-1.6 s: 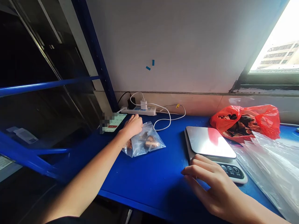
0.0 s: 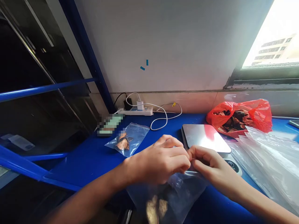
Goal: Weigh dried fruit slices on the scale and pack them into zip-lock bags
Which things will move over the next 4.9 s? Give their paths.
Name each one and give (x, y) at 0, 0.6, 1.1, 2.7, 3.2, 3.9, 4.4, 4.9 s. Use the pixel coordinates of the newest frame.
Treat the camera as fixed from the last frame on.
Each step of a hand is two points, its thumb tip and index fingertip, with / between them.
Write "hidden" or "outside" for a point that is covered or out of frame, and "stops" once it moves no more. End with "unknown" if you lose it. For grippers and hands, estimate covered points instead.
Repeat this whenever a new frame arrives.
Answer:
clear zip-lock bag: (166, 196) (162, 180) (166, 132) (267, 109) (250, 103) (245, 94) (253, 88) (229, 116)
left hand: (182, 164)/(181, 171) (166, 146)/(169, 146) (147, 109)/(146, 114) unknown
right hand: (187, 162)/(189, 167) (184, 162)/(194, 173) (189, 156)/(184, 142) (297, 110)/(298, 103) (264, 98)/(261, 89) (262, 76)/(252, 78) (279, 65)/(275, 71) (297, 106)/(272, 104)

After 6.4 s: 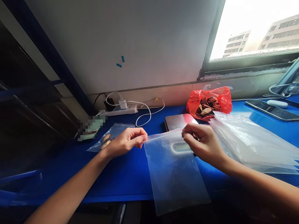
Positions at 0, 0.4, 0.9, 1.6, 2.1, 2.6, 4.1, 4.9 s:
clear zip-lock bag: (174, 171) (167, 170) (188, 194) (188, 194) (180, 184) (164, 155) hidden hidden
clear zip-lock bag: (108, 138) (108, 138) (108, 138) (108, 138) (108, 138) (108, 138) (119, 148) (118, 149)
left hand: (147, 137)/(144, 144) (146, 138)/(144, 144) (162, 154)/(161, 157) (160, 153)/(157, 157) (150, 156)/(146, 165) (135, 137)/(133, 146) (129, 137)/(137, 128) (137, 136)/(139, 137)
right hand: (185, 137)/(188, 142) (180, 140)/(178, 141) (170, 154)/(170, 157) (169, 152)/(170, 155) (177, 146)/(176, 149) (182, 127)/(178, 130) (223, 145)/(215, 121) (154, 158)/(155, 159)

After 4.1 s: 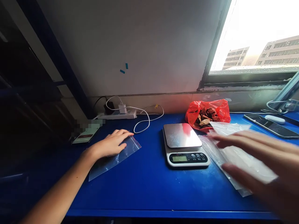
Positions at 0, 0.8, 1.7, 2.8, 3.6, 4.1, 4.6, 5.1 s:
clear zip-lock bag: (114, 156) (113, 157) (130, 171) (144, 175) (152, 171) (159, 165) (155, 166) (151, 194)
left hand: (126, 144)/(135, 135) (134, 144)/(136, 144) (153, 161)/(153, 166) (147, 163)/(147, 166) (142, 180)/(140, 169) (138, 173)/(136, 168) (141, 166)/(141, 169) (132, 159)/(134, 166)
right hand: (222, 163)/(213, 137) (150, 170)/(150, 170) (154, 166)/(160, 173) (154, 157)/(156, 167) (156, 146)/(164, 159) (163, 137)/(169, 150) (162, 154)/(155, 145) (164, 143)/(166, 140)

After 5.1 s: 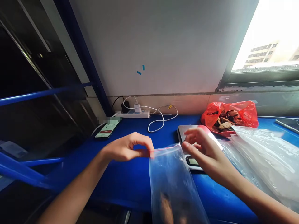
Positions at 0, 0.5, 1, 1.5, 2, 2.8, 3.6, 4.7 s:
clear zip-lock bag: (174, 190) (161, 130) (163, 132) (212, 116) (243, 106) (268, 77) (170, 191) (160, 199)
left hand: (151, 155)/(153, 161) (132, 117)/(133, 120) (131, 124)/(134, 129) (142, 122)/(141, 115) (158, 145)/(163, 137) (165, 153)/(170, 144) (166, 151)/(160, 160) (171, 160)/(171, 163)
right hand: (183, 142)/(183, 140) (169, 161)/(163, 171) (181, 145)/(174, 137) unknown

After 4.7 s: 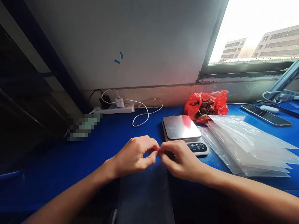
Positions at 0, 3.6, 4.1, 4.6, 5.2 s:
right hand: (163, 158)/(166, 163) (209, 159)/(205, 144) (204, 153)/(200, 146) (216, 122)/(211, 118) (205, 102)/(203, 105)

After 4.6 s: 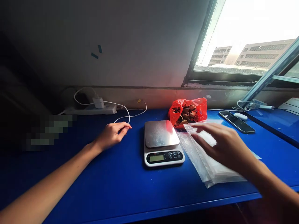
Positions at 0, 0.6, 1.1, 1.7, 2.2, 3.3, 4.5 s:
handful of dried fruit slices: hidden hidden (195, 108) (166, 125) (173, 116) (167, 124) (154, 137)
left hand: (129, 128)/(131, 129) (135, 137)/(138, 138) (136, 139)/(140, 141) (139, 141)/(142, 141) (141, 140)/(144, 141) (168, 188)/(165, 188) (159, 146)/(158, 135)
right hand: (191, 134)/(188, 129) (187, 109)/(186, 112) (193, 109)/(192, 107) (172, 131)/(167, 131) (176, 123)/(171, 121) (172, 130)/(166, 128) (158, 141)/(154, 136)

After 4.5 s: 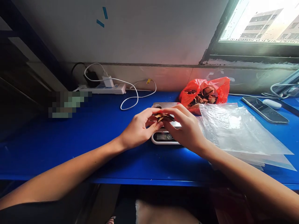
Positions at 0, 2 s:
handful of dried fruit slices: (161, 116) (168, 110)
right hand: (165, 120)/(161, 114) (174, 112)/(171, 109)

